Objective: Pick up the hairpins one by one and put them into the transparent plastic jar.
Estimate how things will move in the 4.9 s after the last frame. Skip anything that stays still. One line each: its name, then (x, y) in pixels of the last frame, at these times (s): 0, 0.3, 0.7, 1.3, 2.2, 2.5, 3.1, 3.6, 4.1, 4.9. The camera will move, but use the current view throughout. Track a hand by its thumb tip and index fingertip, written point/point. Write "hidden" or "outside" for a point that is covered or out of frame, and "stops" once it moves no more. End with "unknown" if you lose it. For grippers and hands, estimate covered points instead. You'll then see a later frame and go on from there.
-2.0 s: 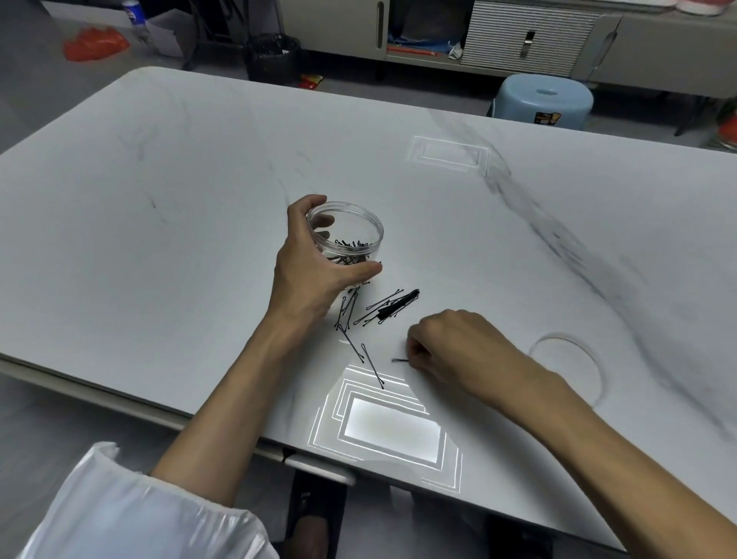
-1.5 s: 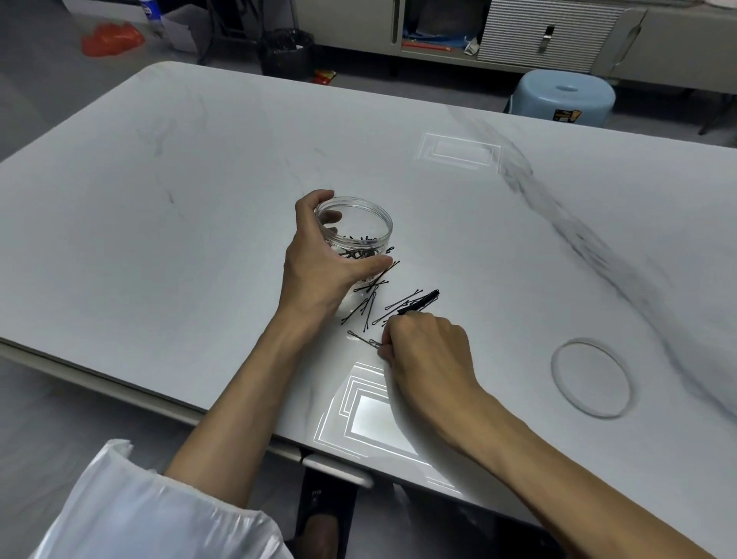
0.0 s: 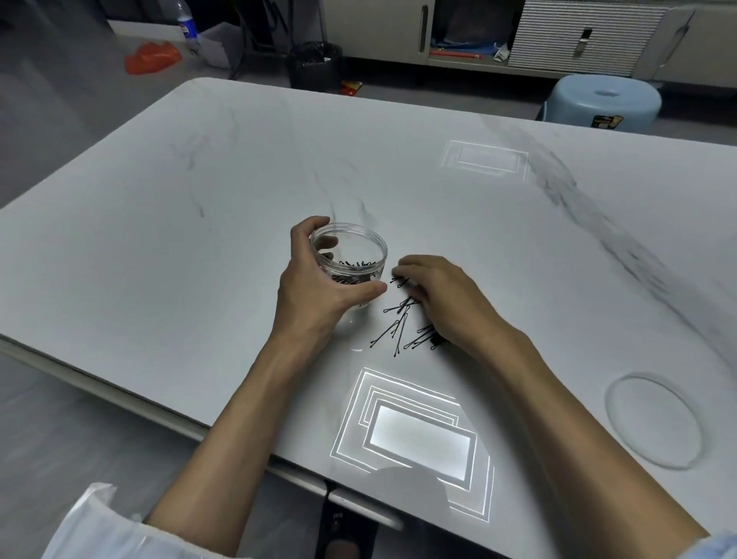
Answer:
transparent plastic jar: (350, 259) (356, 258) (369, 260) (359, 255) (386, 272) (364, 254) (355, 250) (342, 251) (342, 246) (348, 243)
black hairpin: (400, 280) (422, 299) (449, 248) hidden hidden hidden hidden hidden hidden hidden
black hairpin: hidden (413, 304) (413, 304) (415, 302) (394, 256) hidden hidden hidden hidden hidden
black hairpin: (385, 334) (385, 334) (385, 334) (385, 334) (385, 334) (385, 334) (383, 334) (427, 229) hidden hidden
left hand: (386, 289)/(332, 222) (390, 289)/(336, 222) (406, 298)/(353, 222) (396, 289)/(342, 218) (415, 315)/(377, 232) (400, 290)/(345, 216) (392, 278)/(333, 212) (382, 280)/(324, 214) (380, 275)/(317, 210) (386, 270)/(323, 207)
right hand: (416, 285)/(400, 277) (438, 295)/(430, 297) (465, 256)/(459, 254) (436, 303)/(429, 300) (415, 259)/(407, 257) (428, 263)/(421, 259) (416, 320)/(396, 323) (440, 238)/(434, 239) (402, 260)/(403, 257) (424, 337)/(407, 334)

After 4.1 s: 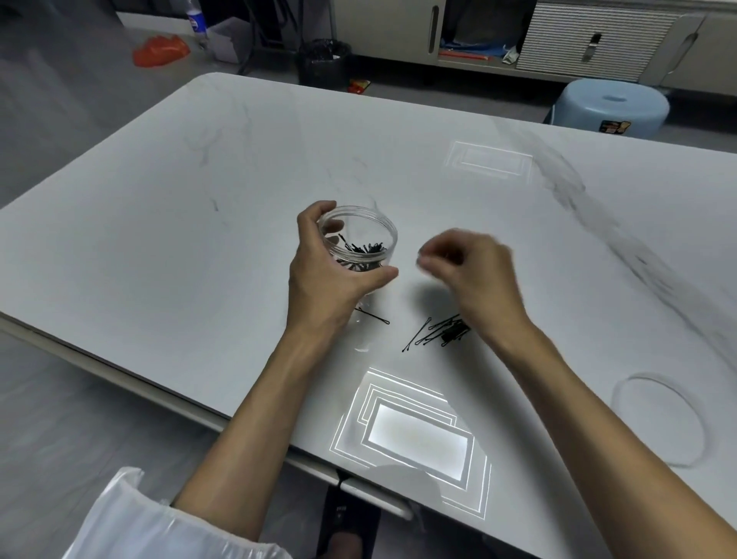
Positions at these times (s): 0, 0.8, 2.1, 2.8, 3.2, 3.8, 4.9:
transparent plastic jar: (359, 242) (365, 239) (411, 259) (407, 253) (401, 251) (429, 272) (426, 265)
black hairpin: (417, 334) (414, 339) (438, 236) hidden hidden hidden hidden
black hairpin: (433, 333) (433, 333) (433, 333) (436, 329) (452, 278) hidden hidden
left hand: (396, 272)/(336, 207) (402, 267)/(342, 204) (440, 301)/(398, 221) (440, 291)/(390, 215) (436, 287)/(384, 212) (456, 316)/(423, 229) (454, 310)/(413, 225)
right hand: (417, 258)/(417, 255) (435, 333)/(418, 330) (453, 240)/(447, 235) (467, 320)/(451, 322) (486, 283)/(477, 285) (435, 258)/(422, 243) (480, 253)/(474, 241)

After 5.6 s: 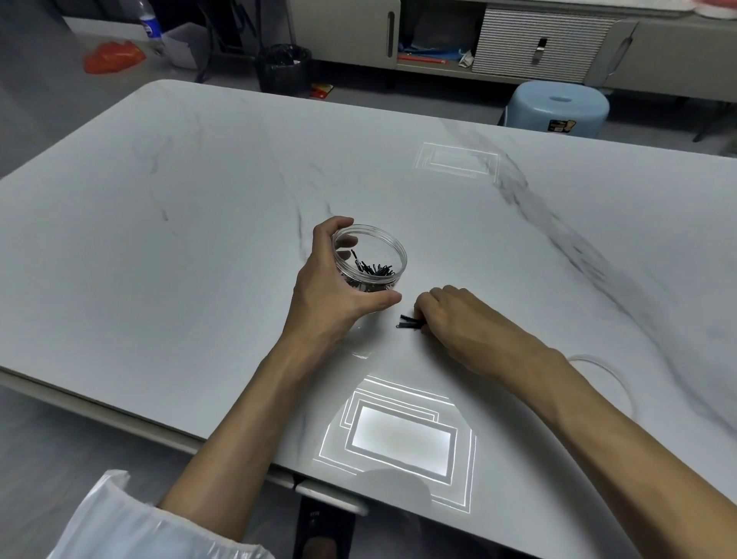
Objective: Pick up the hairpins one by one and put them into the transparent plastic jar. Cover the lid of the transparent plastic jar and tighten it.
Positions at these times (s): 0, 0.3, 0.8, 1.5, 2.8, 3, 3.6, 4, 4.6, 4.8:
transparent plastic jar: (368, 260) (368, 262) (376, 270) (422, 272) (562, 329) (562, 324) (563, 326) (563, 321) (568, 323) (571, 326)
round translucent jar lid: (599, 391) (599, 391) (599, 391) (599, 391) (614, 329) (617, 324) (616, 327) (615, 320) (622, 323) (623, 328)
bunch of black hairpins: (412, 323) (411, 323) (427, 239) hidden hidden hidden hidden hidden hidden hidden
left hand: (400, 298)/(353, 224) (399, 298)/(354, 225) (405, 310)/(366, 230) (456, 322)/(418, 230) (584, 388)/(573, 296) (583, 385)/(579, 294) (593, 382)/(584, 292) (588, 383)/(590, 283) (595, 378)/(593, 277) (598, 383)/(595, 280)
right hand: (435, 314)/(422, 314) (444, 313)/(428, 319) (447, 243)/(442, 250) (503, 340)/(500, 286) (611, 385)/(579, 277) (607, 377)/(588, 272) (607, 383)/(580, 277) (594, 356)/(592, 276) (608, 313)/(604, 306) (635, 293)/(597, 296)

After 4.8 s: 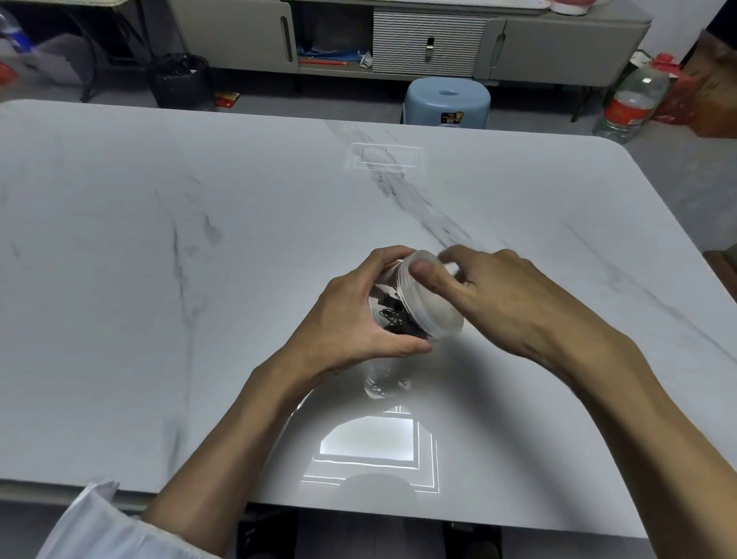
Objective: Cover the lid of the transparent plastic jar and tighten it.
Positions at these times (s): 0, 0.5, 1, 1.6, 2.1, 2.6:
transparent plastic jar: (402, 301) (402, 302) (402, 304) (402, 303) (500, 318) outside
round translucent jar lid: (433, 295) (430, 296) (429, 298) (429, 296) (521, 310) outside
left hand: (427, 347)/(416, 256) (426, 349)/(415, 262) (428, 348)/(417, 260) (425, 346)/(419, 268) (526, 387)/(507, 282) (566, 450)/(548, 356)
right hand: (415, 264)/(426, 270) (408, 279)/(425, 277) (401, 281)/(430, 280) (405, 313)/(410, 257) (508, 338)/(524, 266) outside

